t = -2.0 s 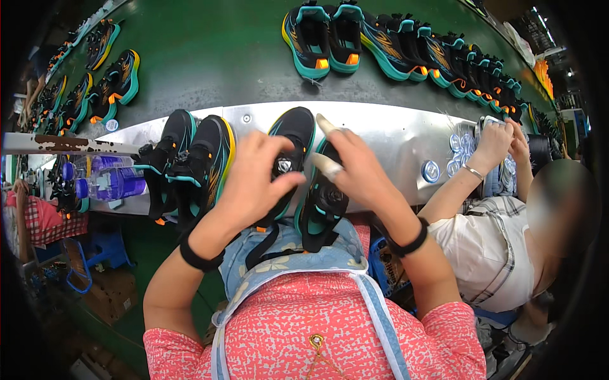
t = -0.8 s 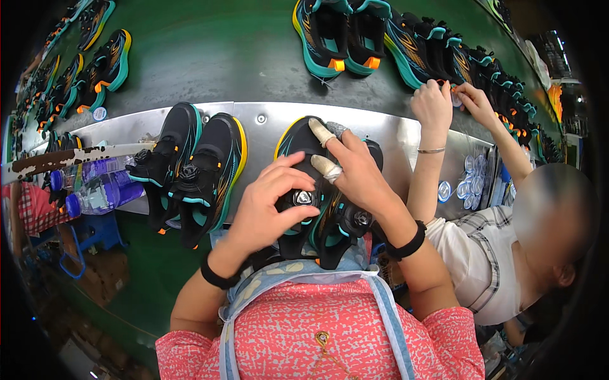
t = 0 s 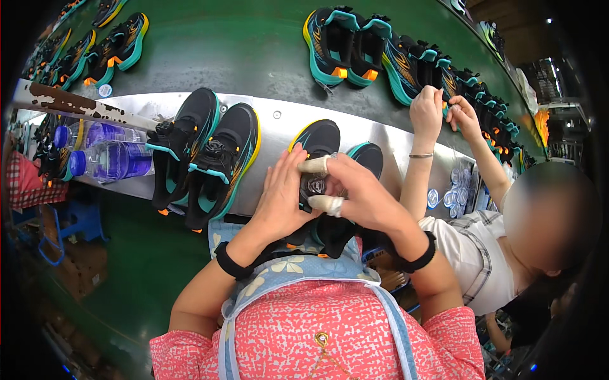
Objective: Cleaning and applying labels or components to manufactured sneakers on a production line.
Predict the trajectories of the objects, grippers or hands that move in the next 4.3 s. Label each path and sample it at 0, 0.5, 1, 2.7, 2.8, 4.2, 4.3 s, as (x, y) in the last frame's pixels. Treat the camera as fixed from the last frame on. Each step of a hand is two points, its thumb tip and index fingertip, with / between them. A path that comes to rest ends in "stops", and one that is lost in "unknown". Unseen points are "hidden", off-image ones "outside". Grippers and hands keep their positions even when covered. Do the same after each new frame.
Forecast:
black and teal dial-lace sneaker: (312, 176) (311, 179) (311, 174) (167, 35) stops
black and teal dial-lace sneaker: (350, 195) (350, 195) (352, 193) (211, 30) stops
black and teal dial-lace sneaker: (328, 46) (328, 46) (328, 46) (296, 31) (293, 33) (287, 161) (287, 161)
black and teal dial-lace sneaker: (368, 50) (368, 50) (368, 50) (341, 52) (340, 59) (339, 189) (333, 186)
left hand: (318, 209)/(304, 152) (311, 204)/(302, 150) (331, 227)/(317, 224) (293, 69)/(285, 55) (295, 79)/(289, 63) (324, 217)/(326, 222) (321, 216)/(322, 223)
right hand: (317, 203)/(308, 173) (318, 194)/(322, 182) (359, 201)/(360, 179) (339, 83)/(350, 78) (342, 90)/(353, 86) (342, 219)/(335, 196) (336, 216)/(333, 193)

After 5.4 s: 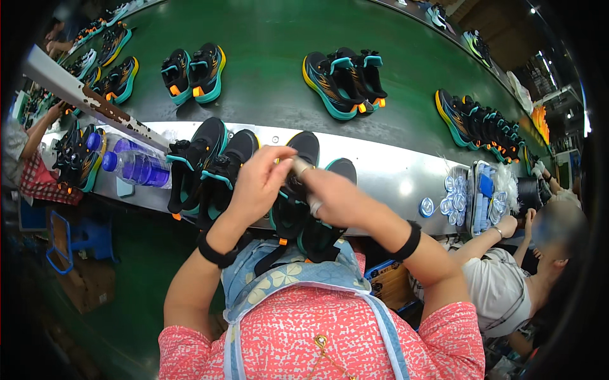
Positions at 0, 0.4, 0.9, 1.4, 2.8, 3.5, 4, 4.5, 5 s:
black and teal dial-lace sneaker: (294, 185) (302, 180) (305, 184) (309, 184) stops
black and teal dial-lace sneaker: (328, 209) (336, 206) (338, 209) (341, 208) (349, 205) stops
left hand: (281, 164)/(287, 158) (310, 201)/(315, 190) (310, 200)/(318, 189) (314, 197)/(317, 177) (341, 229)/(347, 236) (343, 220)/(350, 234) (342, 215)/(348, 231) (343, 215)/(347, 232) (321, 220)/(331, 230)
right hand: (314, 200)/(304, 175) (337, 230)/(334, 206) (340, 228)/(348, 212) (344, 223)/(357, 211) (345, 223)/(351, 203) (351, 216)/(349, 198) (354, 226)/(344, 207) (368, 228)/(350, 210) (358, 183)/(348, 164)

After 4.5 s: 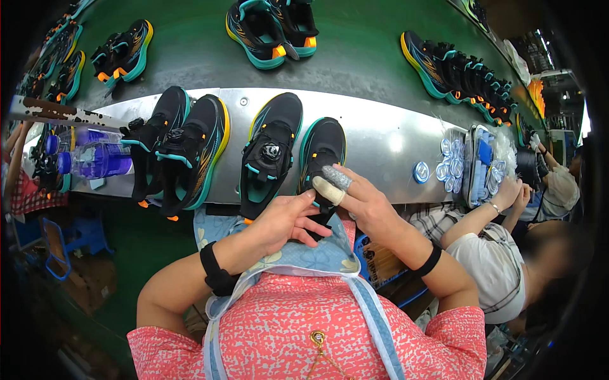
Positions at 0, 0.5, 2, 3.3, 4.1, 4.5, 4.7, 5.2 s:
black and teal dial-lace sneaker: (271, 153) (271, 153) (270, 147) (284, 144) (298, 21) stops
black and teal dial-lace sneaker: (322, 171) (319, 179) (312, 170) (324, 172) (339, 31) stops
black and teal dial-lace sneaker: (255, 34) (255, 34) (255, 34) (255, 34) (232, 20) (279, 156) stops
black and teal dial-lace sneaker: (295, 27) (295, 27) (295, 27) (295, 27) outside (327, 173) (330, 180) (339, 183)
left hand: (312, 188)/(322, 205) (281, 198)/(298, 207) (279, 183)/(289, 194) (314, 188)/(321, 149) outside/(246, 7) (283, 235)/(293, 215) (292, 230)/(306, 208) (306, 199)/(307, 192)
right hand: (344, 202)/(319, 182) (326, 150)/(314, 126) (286, 171)/(285, 148) (354, 175)/(357, 150) (338, 196)/(333, 181) (336, 238)/(333, 229) (361, 202)/(356, 174) (351, 213)/(332, 176)

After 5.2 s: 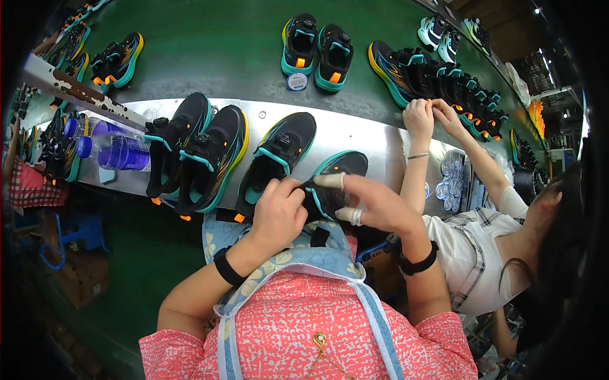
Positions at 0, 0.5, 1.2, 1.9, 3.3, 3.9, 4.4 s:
black and teal dial-lace sneaker: (276, 163) (276, 163) (276, 163) (282, 172) (261, 166) (262, 165) (261, 172)
black and teal dial-lace sneaker: (328, 188) (335, 196) (329, 184) (328, 184) (303, 182) (305, 181) (301, 185)
left hand: (298, 203)/(299, 197) (298, 193)/(302, 194) (316, 206)/(309, 221) (260, 178)/(258, 185) (256, 184)/(263, 166) (257, 182)/(268, 161) (255, 185)/(268, 167)
right hand: (339, 217)/(322, 181) (336, 214)/(330, 185) (333, 204)/(337, 184) (295, 196)/(275, 173) (290, 190)/(300, 177) stops

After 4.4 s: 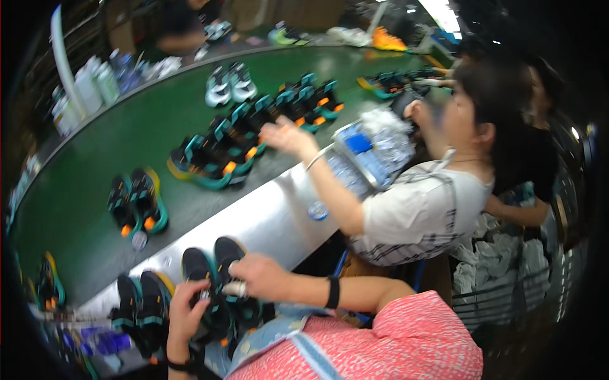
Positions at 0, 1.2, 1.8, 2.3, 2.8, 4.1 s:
black and teal dial-lace sneaker: (238, 280) (228, 271) (230, 267) (229, 270) (231, 279) (158, 205)
left hand: (208, 303)/(206, 286) (249, 291)/(263, 289) (244, 283)/(265, 287) (245, 281)/(265, 286) (239, 305)/(244, 303) (226, 315)/(219, 301)
right hand: (234, 292)/(232, 275) (247, 282)/(234, 268) (253, 284)/(239, 271) (274, 279)/(244, 272) (253, 255)/(231, 245) (217, 280)/(195, 248)

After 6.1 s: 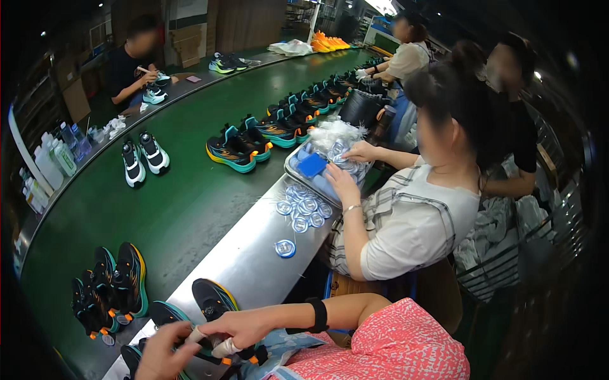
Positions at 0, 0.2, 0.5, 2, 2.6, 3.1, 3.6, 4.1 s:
black and teal dial-lace sneaker: (221, 309) (221, 309) (221, 309) (233, 328) (227, 325) (225, 331) stops
left hand: (185, 336)/(182, 332) (214, 353)/(204, 346) (236, 368)/(221, 365) (219, 338)/(216, 332) (217, 346)/(221, 343) (238, 344)/(249, 347) (240, 349)/(252, 348) (240, 350)/(251, 350)
right hand: (221, 352)/(192, 338) (229, 366)/(205, 361) outside (249, 336)/(209, 325) (242, 329)/(218, 331) (238, 340)/(226, 331) (237, 344)/(228, 334) (235, 343)/(221, 330)

